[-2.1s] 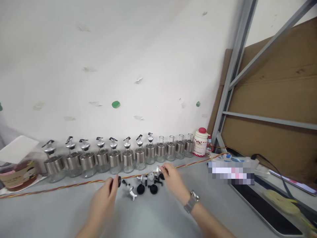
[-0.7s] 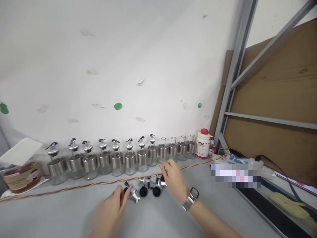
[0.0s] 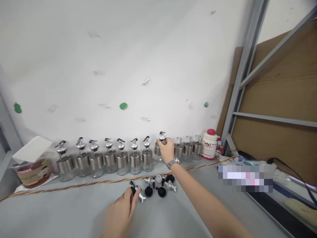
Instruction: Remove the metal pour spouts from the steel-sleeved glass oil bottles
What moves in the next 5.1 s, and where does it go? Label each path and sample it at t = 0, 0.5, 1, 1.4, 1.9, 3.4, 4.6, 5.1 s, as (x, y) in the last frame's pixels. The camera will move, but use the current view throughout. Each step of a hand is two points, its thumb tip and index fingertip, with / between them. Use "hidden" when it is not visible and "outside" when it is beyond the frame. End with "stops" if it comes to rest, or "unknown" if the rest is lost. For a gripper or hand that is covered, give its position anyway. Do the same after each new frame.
steel-sleeved glass oil bottle: (159, 151) (140, 197) (139, 197) (141, 203) (140, 203) (141, 199) (147, 214) (150, 220)
metal pour spout: (162, 137) (159, 189) (158, 186) (159, 193) (161, 193) (157, 181) (160, 182) (161, 187)
left hand: (137, 193)/(133, 203) (144, 202)/(134, 178) (134, 201)/(137, 183) (133, 208)/(142, 187) (134, 210)/(143, 188) (138, 204)/(140, 183) (158, 224)/(153, 209) (159, 225)/(159, 218)
right hand: (159, 139)/(161, 142) (151, 196)/(151, 184) (157, 194)/(156, 175) (164, 187)/(161, 190) (167, 186)/(163, 195) (164, 175)/(168, 188) (165, 176)/(166, 183) (164, 176)/(167, 183)

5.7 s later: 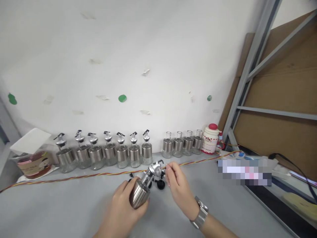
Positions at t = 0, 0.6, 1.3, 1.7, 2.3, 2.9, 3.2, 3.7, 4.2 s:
steel-sleeved glass oil bottle: (140, 194) (133, 185) (142, 197) (140, 214) (141, 211) (140, 211) (137, 210) (136, 204) (144, 210)
metal pour spout: (156, 169) (146, 162) (161, 175) (165, 173) (164, 171) (164, 171) (170, 164) (149, 183) (137, 182)
black spout stopper: hidden hidden hidden hidden (159, 174) (159, 174) (165, 166) hidden hidden
left hand: (141, 196)/(139, 178) (137, 188)/(131, 172) (141, 200)/(142, 179) (143, 215)/(151, 204) (144, 206)/(151, 207) (142, 205)/(153, 205) (138, 204)/(150, 190) (137, 186)/(144, 184) (145, 192)/(150, 186)
right hand: (168, 165)/(170, 175) (162, 167)/(161, 175) (154, 174)/(158, 178) (159, 175)/(159, 176) (160, 171)/(158, 175) (161, 169)/(159, 174) (166, 162)/(163, 165) (152, 186)/(144, 176) (140, 174)/(146, 180)

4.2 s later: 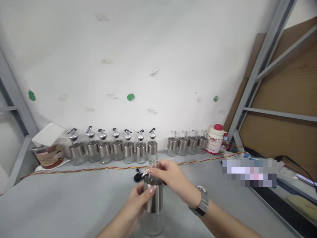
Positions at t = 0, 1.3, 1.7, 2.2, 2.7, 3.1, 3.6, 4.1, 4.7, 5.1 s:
steel-sleeved glass oil bottle: (154, 200) (162, 146) stops
metal pour spout: (146, 175) (145, 176) (149, 183) (150, 191) (147, 199) (147, 198) (146, 188) (152, 188) (154, 187) (154, 186)
black spout stopper: hidden hidden (144, 189) (146, 196) (145, 196) (144, 195) (143, 194) (149, 193) (150, 188) (150, 186)
black spout flip lever: hidden hidden (153, 178) (154, 183) (151, 191) (160, 184) (166, 171) hidden hidden hidden
left hand: (154, 185)/(157, 180) (147, 177)/(147, 172) (153, 187)/(149, 176) (152, 197)/(150, 191) (149, 200)/(149, 199) (150, 196)/(148, 201) (147, 190)/(147, 185) (149, 194)/(149, 174) (150, 190)/(150, 190) (151, 184)/(153, 190)
right hand: (150, 168)/(154, 174) (164, 149)/(163, 148) (158, 173)/(154, 175) (154, 186)/(153, 182) (152, 193)/(150, 191) (163, 179)/(158, 187) (167, 164)/(164, 161) (153, 179)/(158, 190) (155, 175)/(158, 194) (157, 175)/(157, 189)

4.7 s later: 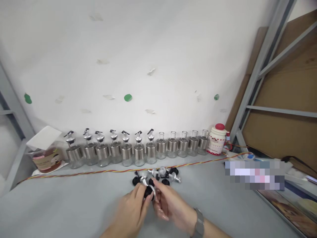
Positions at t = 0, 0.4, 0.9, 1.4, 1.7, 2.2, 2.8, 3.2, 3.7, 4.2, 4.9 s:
metal pour spout: (153, 192) (152, 190) (150, 196) (147, 190) (167, 173) (155, 176) (159, 168) (155, 168) (150, 168) (145, 170) (145, 170)
black spout stopper: (148, 193) (148, 191) (145, 195) (134, 184) (128, 178) (128, 178) (129, 177) (128, 176) (127, 175) (127, 175) hidden
left hand: (148, 196)/(148, 195) (149, 188)/(151, 195) (148, 193)/(149, 198) unknown
right hand: (154, 179)/(156, 199) (155, 179)/(156, 194) (153, 180)/(156, 199) (152, 188)/(152, 196) (165, 172)/(162, 180) (157, 177)/(157, 180) (159, 164)/(167, 170) (153, 161)/(159, 167) (153, 160)/(155, 164) (158, 165)/(157, 168) (147, 138)/(149, 138)

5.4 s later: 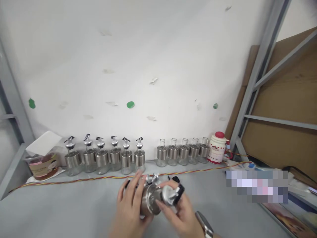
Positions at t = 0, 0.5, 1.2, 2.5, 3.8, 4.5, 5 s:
steel-sleeved glass oil bottle: (150, 200) (149, 205) (149, 205) (150, 205) (148, 205) (148, 204) (155, 221)
metal pour spout: (171, 194) (165, 188) (166, 186) (168, 182) (167, 185) (166, 185) (172, 184)
left hand: (148, 202)/(144, 179) (143, 214)/(148, 190) (143, 213)/(147, 190) (143, 215)/(146, 190) (141, 214)/(145, 189) (141, 214)/(145, 190) (159, 237)/(162, 203)
right hand: (160, 198)/(160, 184) (167, 191)/(159, 183) (167, 190)/(170, 171) (166, 191)/(171, 175) (168, 184)/(169, 175) (161, 189)/(162, 189) (165, 187)/(166, 189)

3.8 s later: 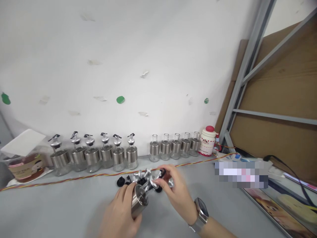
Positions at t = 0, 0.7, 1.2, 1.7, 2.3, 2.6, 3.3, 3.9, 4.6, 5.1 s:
steel-sleeved glass oil bottle: (139, 200) (139, 199) (145, 215) (143, 220) (134, 206) (134, 203) (134, 203) (149, 209) (142, 153) (143, 154)
metal pour spout: (156, 180) (155, 179) (161, 179) (180, 158) (149, 197) (147, 195) hidden hidden (132, 191) (135, 193)
left hand: (131, 210)/(135, 185) (131, 209)/(136, 185) (148, 229)/(152, 197) outside/(152, 227) (138, 213)/(144, 192) (140, 206)/(142, 191) (142, 200)/(140, 189) (148, 211)/(148, 189) (138, 190)/(135, 188) (142, 195)/(135, 182)
right hand: (157, 179)/(159, 170) (150, 184)/(152, 183) (153, 182)/(156, 183) (178, 155)/(171, 159) (141, 217)/(145, 188) (141, 218)/(144, 196) (152, 176)/(151, 178) (146, 191)/(153, 193) (140, 142)/(143, 145) (149, 167)/(146, 170)

